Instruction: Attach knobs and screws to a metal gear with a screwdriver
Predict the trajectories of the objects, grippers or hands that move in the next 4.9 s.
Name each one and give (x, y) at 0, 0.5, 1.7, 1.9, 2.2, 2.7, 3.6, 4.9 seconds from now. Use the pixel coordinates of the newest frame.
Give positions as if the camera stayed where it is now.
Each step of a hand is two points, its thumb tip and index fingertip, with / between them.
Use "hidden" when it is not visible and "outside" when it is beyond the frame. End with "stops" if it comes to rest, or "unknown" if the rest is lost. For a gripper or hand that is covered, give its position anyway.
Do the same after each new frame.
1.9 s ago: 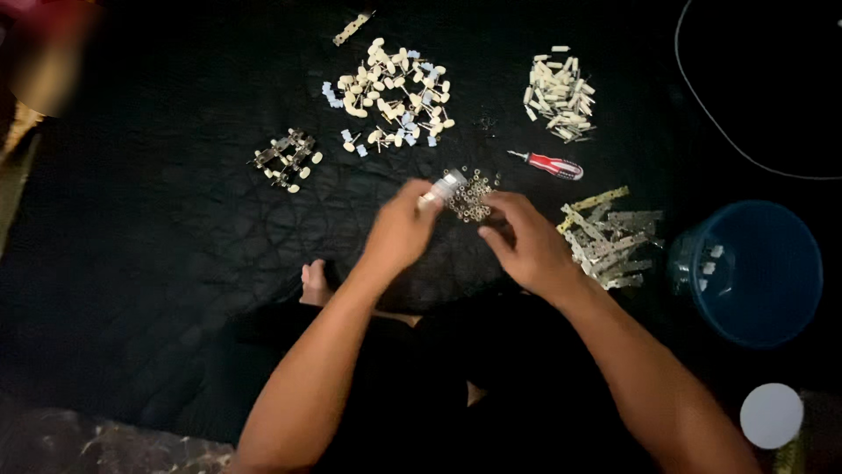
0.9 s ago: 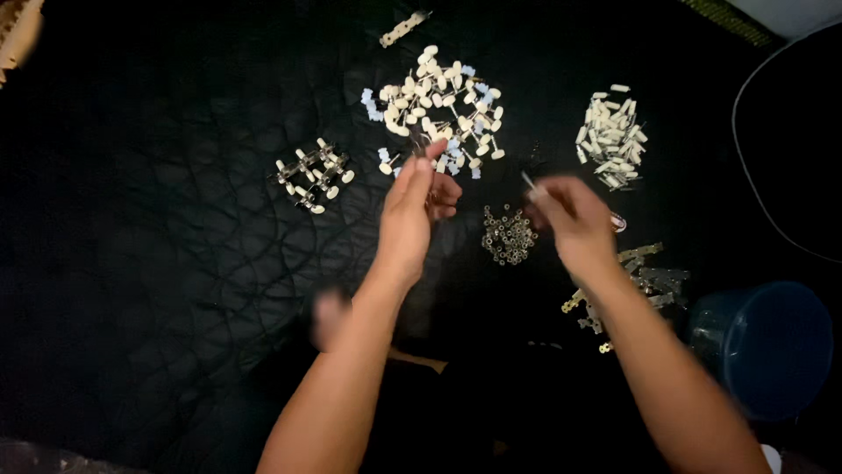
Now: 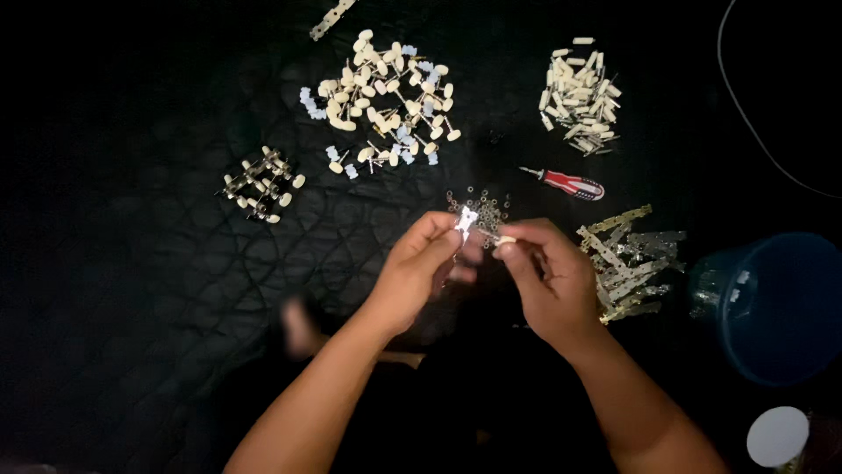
silver metal tuner plate: (460, 234) (467, 235) (475, 241) (475, 243) (475, 249) (472, 259) (465, 254) (457, 296)
cream tuning knob with metal shaft: (497, 238) (518, 213) (494, 243) (492, 247) (488, 255) (487, 263) (481, 266) (472, 296)
left hand: (455, 234)/(467, 227) (452, 234)/(438, 234) (466, 247)/(478, 242) (467, 248)/(481, 244) (465, 253)/(480, 245) (463, 264)/(482, 254) (461, 256)/(467, 262) (469, 308)/(447, 298)
right hand: (504, 248)/(500, 232) (529, 221)/(526, 210) (497, 250)/(500, 230) (497, 250)/(498, 233) (492, 255)/(493, 243) (490, 266)/(492, 254) (477, 267)/(480, 256) (471, 303)/(472, 292)

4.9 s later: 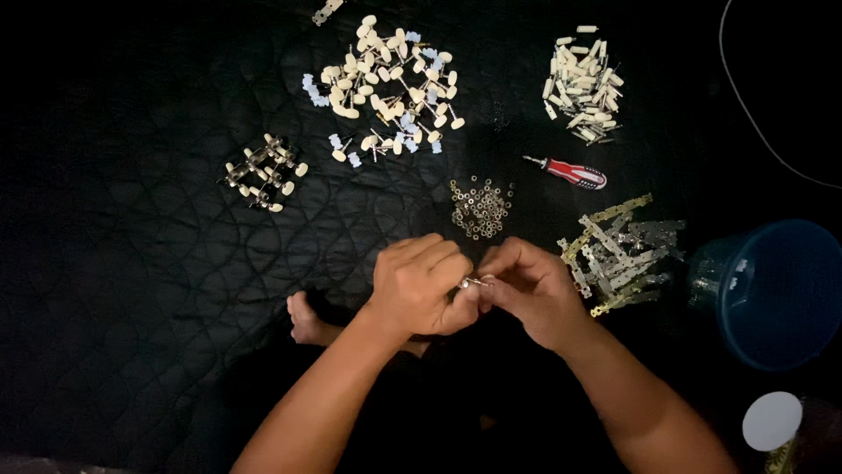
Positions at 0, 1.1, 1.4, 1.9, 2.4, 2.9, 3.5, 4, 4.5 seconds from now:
silver metal tuner plate: (467, 280) (456, 219) (455, 261) (451, 235) (447, 202) (483, 224) (466, 267) (467, 252) (473, 246)
cream tuning knob with metal shaft: (480, 282) (493, 201) (446, 148) (392, 111) hidden hidden hidden hidden hidden
cream tuning knob with metal shaft: hidden hidden hidden hidden (475, 114) (503, 231) (477, 270) (473, 261) (490, 261)
left hand: (480, 291)/(456, 284) (447, 219)/(460, 230) (451, 271)/(439, 272) (433, 283)/(440, 287) (435, 219)/(441, 223) (478, 232)/(483, 232) (485, 273)/(457, 264) (466, 253)/(461, 273) (468, 245)/(479, 265)
right hand: (479, 289)/(480, 278) (494, 205)/(498, 199) (450, 154)/(450, 152) (403, 119)/(395, 106) (472, 123)/(473, 105) (503, 239)/(510, 221) (482, 274)/(475, 262) (471, 275)/(469, 257) (487, 266)/(489, 249)

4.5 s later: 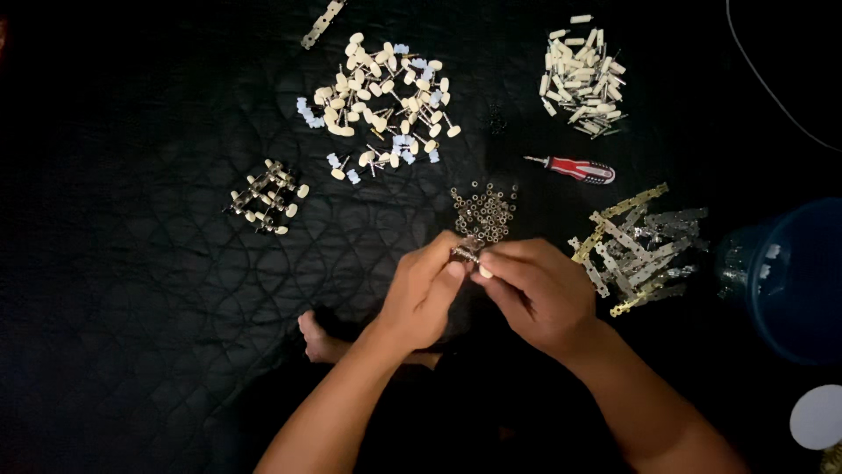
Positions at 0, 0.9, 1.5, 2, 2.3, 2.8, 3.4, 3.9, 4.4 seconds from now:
silver metal tuner plate: (464, 254) (461, 283) (468, 266) (472, 246) (471, 243) (465, 230) (439, 210) (353, 186) (287, 188)
cream tuning knob with metal shaft: (483, 269) (486, 285) (495, 272) (494, 256) (495, 249) (487, 231) (460, 208) (375, 183) (300, 167)
left hand: (458, 254)/(474, 272) (473, 288)/(461, 285) (471, 284)/(471, 279) (464, 251)/(473, 271) (466, 248)/(478, 268) (460, 243)/(479, 253) (435, 230)/(455, 220) (356, 181)/(381, 207) (280, 177)/(317, 186)
right hand: (481, 273)/(480, 257) (480, 297)/(478, 279) (486, 289)/(489, 267) (489, 266)/(490, 251) (491, 260)/(491, 244) (510, 233)/(493, 225) (513, 215)/(505, 203) (479, 226)/(475, 203) (476, 222)/(477, 208)

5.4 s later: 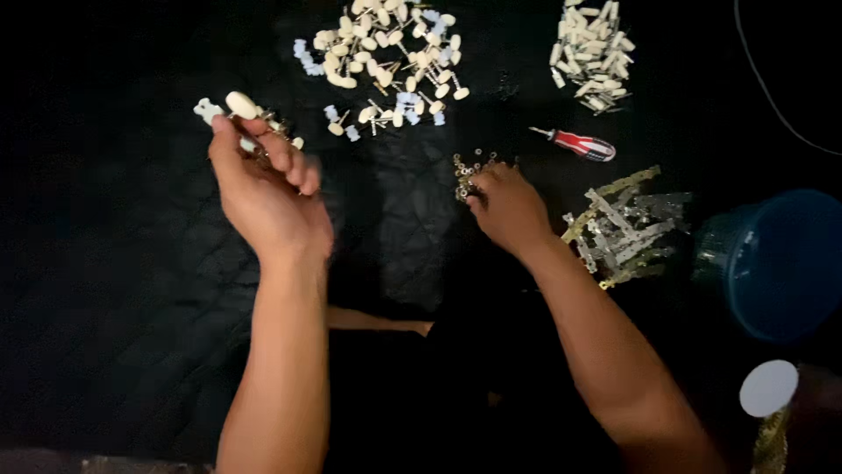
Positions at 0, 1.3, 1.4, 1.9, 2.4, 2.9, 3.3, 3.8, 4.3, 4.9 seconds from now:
silver metal tuner plate: (234, 134) (250, 130) (256, 129) (269, 128) (264, 129) (199, 134) (192, 123) (194, 125) (189, 130) (167, 136)
cream tuning knob with metal shaft: (241, 105) (255, 102) (261, 102) (277, 103) (275, 105) (200, 102) (195, 94) (194, 93) (191, 99) (163, 105)
pile of cream and blue tuning knobs: (385, 62) (385, 62) (385, 62) (385, 62) (385, 62) (383, 49) (381, 47) (382, 49) (379, 44) (385, 37)
left hand: (217, 118)/(264, 125) (227, 114)/(271, 125) (227, 111)/(274, 123) (259, 118)/(293, 128) (253, 116)/(286, 129) (177, 121)/(230, 126) (165, 112)/(223, 114) (164, 114)/(222, 116) (162, 119)/(220, 122) (148, 130)/(194, 128)
right hand: (470, 197)/(475, 182) (471, 197)/(480, 167) (464, 212)/(457, 194) (562, 373)/(512, 375) (451, 355)/(427, 337) (380, 155)/(413, 106) (350, 126)/(383, 77) (366, 134)/(408, 87) (318, 152)/(327, 98) (313, 106)/(291, 59)

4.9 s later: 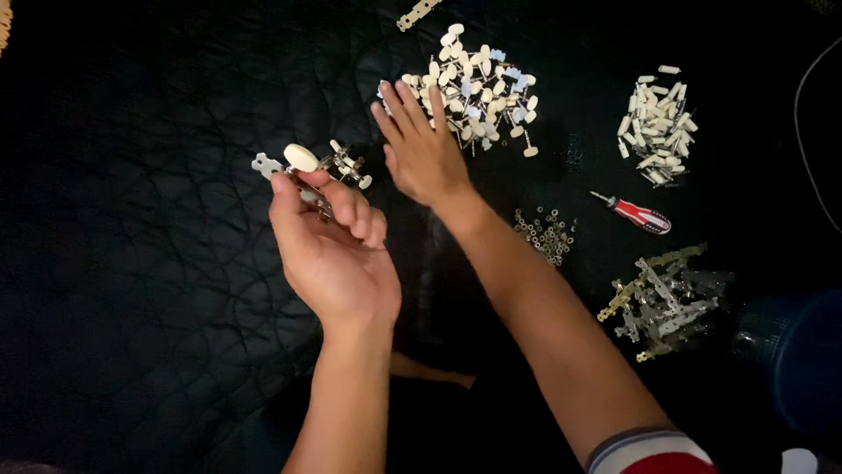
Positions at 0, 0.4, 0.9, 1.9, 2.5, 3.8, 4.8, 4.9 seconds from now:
silver metal tuner plate: (297, 188) (307, 184) (311, 189) (409, 188) (405, 187) (389, 182) (390, 176) (391, 175)
cream tuning knob with metal shaft: (300, 158) (313, 154) (316, 156) (425, 166) (422, 171) (407, 160) stops
red and white screwdriver: (638, 215) (638, 215) (638, 215) (731, 198) (716, 208) stops
left hand: (281, 180)/(324, 182) (290, 178)/(333, 180) (296, 179)/(339, 184) (404, 175)/(430, 190) (395, 171)/(423, 190) (381, 166)/(416, 179) stops
right hand: (388, 146)/(377, 101) (403, 122)/(421, 67) (540, 182)/(544, 135) (728, 209)/(747, 186) (652, 212)/(653, 189) (512, 255)/(538, 199) (485, 132)/(486, 131) (486, 133)/(486, 128)

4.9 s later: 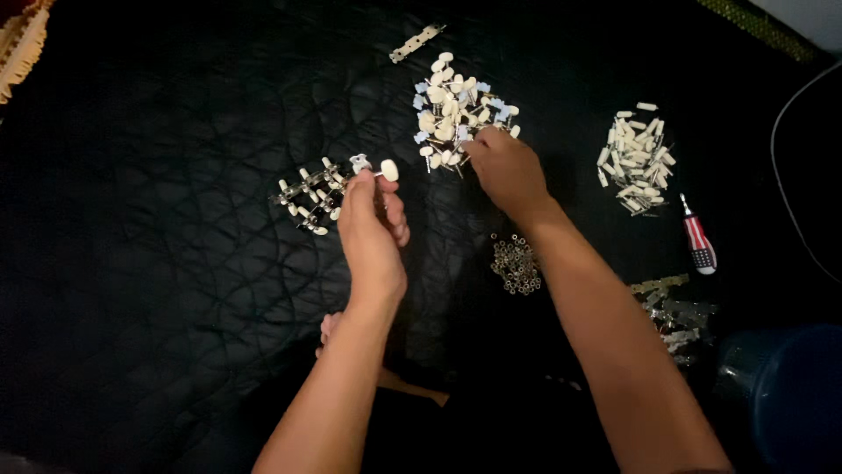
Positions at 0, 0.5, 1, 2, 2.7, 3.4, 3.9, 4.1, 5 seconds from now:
silver metal tuner plate: (371, 187) (368, 188) (366, 189) (360, 187) (363, 185) (357, 183) (358, 187) (370, 195) (385, 198)
cream tuning knob with metal shaft: (388, 170) (386, 170) (382, 169) (377, 167) (381, 167) (376, 168) (378, 174) (386, 178) (400, 186)
left hand: (363, 176)/(391, 190) (356, 177)/(390, 188) (351, 173)/(392, 185) (343, 173)/(385, 185) (350, 175)/(389, 186) (346, 175)/(385, 188) (350, 178)/(389, 192) (359, 182)/(392, 197) (373, 190)/(401, 207)
right hand: (473, 156)/(473, 152) (444, 145)/(447, 117) (419, 192)/(422, 159) (414, 166)/(459, 118) (410, 110)/(446, 64) (428, 134)/(436, 88) (639, 237)/(646, 230) (631, 236)/(645, 229) (634, 224)/(635, 195)

